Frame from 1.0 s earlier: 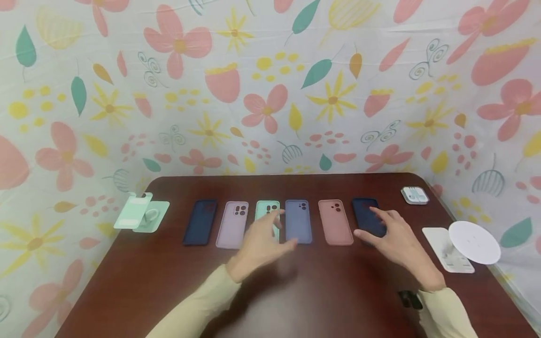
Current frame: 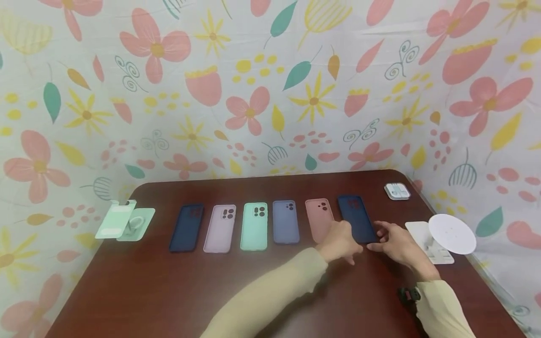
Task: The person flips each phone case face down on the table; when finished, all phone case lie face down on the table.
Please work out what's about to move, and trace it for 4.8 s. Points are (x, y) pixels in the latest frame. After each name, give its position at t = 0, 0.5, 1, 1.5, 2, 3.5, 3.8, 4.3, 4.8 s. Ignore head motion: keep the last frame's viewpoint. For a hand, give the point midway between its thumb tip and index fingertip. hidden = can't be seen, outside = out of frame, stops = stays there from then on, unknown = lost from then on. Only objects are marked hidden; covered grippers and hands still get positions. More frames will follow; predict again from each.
left hand: (366, 249) (364, 248) (377, 245) (381, 234) (373, 223) (369, 242) (371, 243) (352, 228) (324, 226)
right hand: (382, 234) (382, 235) (388, 230) (383, 228) (377, 239) (389, 238) (390, 235) (367, 227) (346, 229)

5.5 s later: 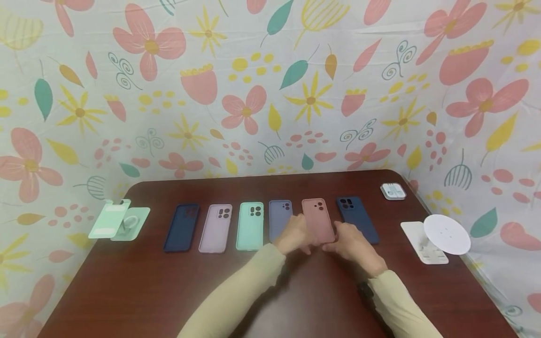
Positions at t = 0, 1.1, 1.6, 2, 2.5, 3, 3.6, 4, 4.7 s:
left hand: (324, 240) (324, 235) (333, 239) (341, 232) (340, 232) (333, 228) (327, 228) (324, 232) (324, 242)
right hand: (337, 237) (341, 236) (346, 233) (345, 228) (336, 235) (330, 242) (334, 242) (339, 239) (346, 238)

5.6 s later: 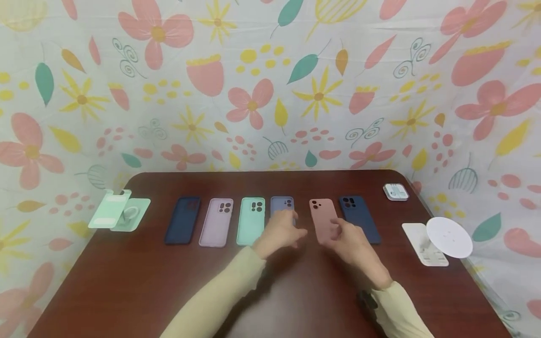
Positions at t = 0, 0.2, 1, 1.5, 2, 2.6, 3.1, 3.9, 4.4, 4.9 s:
periwinkle blue phone case: (282, 208) (282, 208) (282, 208) (283, 219) (287, 220) (291, 218) (293, 218) (289, 216) (286, 217) (288, 220)
left hand: (311, 225) (295, 222) (286, 234) (287, 234) (293, 237) (303, 230) (306, 232) (300, 223) (292, 222) (288, 227)
right hand: (334, 231) (322, 231) (303, 236) (304, 234) (309, 235) (313, 233) (313, 232) (300, 240) (301, 239) (307, 239)

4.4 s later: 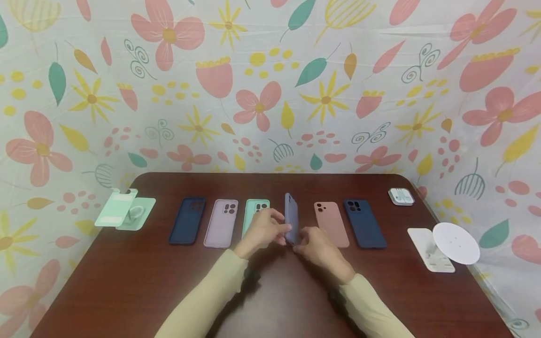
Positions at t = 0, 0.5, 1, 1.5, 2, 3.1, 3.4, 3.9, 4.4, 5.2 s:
left hand: (297, 225) (292, 229) (294, 237) (294, 241) (290, 231) (256, 241) (256, 241) (257, 241) (262, 240) (273, 229)
right hand: (305, 241) (311, 242) (313, 242) (317, 243) (305, 234) (270, 244) (270, 243) (271, 239) (277, 236) (276, 229)

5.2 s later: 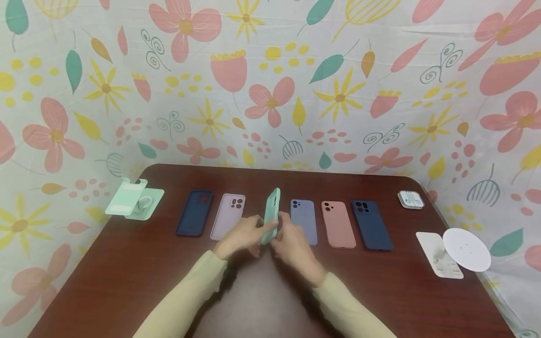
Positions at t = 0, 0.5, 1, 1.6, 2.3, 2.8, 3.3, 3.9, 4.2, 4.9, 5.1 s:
left hand: (281, 226) (279, 226) (267, 220) (263, 224) (265, 231) (267, 233) (259, 220) (227, 224) (227, 226) stops
right hand: (284, 227) (278, 229) (273, 238) (278, 241) (284, 239) (286, 240) (280, 236) (247, 237) stops

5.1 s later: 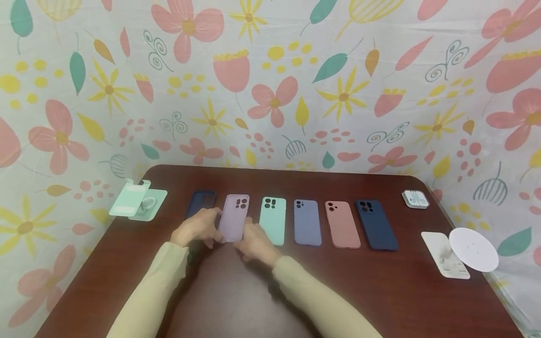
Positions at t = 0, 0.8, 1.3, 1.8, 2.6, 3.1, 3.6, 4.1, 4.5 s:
left hand: (232, 228) (234, 232) (245, 229) (249, 223) (239, 218) (232, 217) (229, 220) (231, 225) (234, 228)

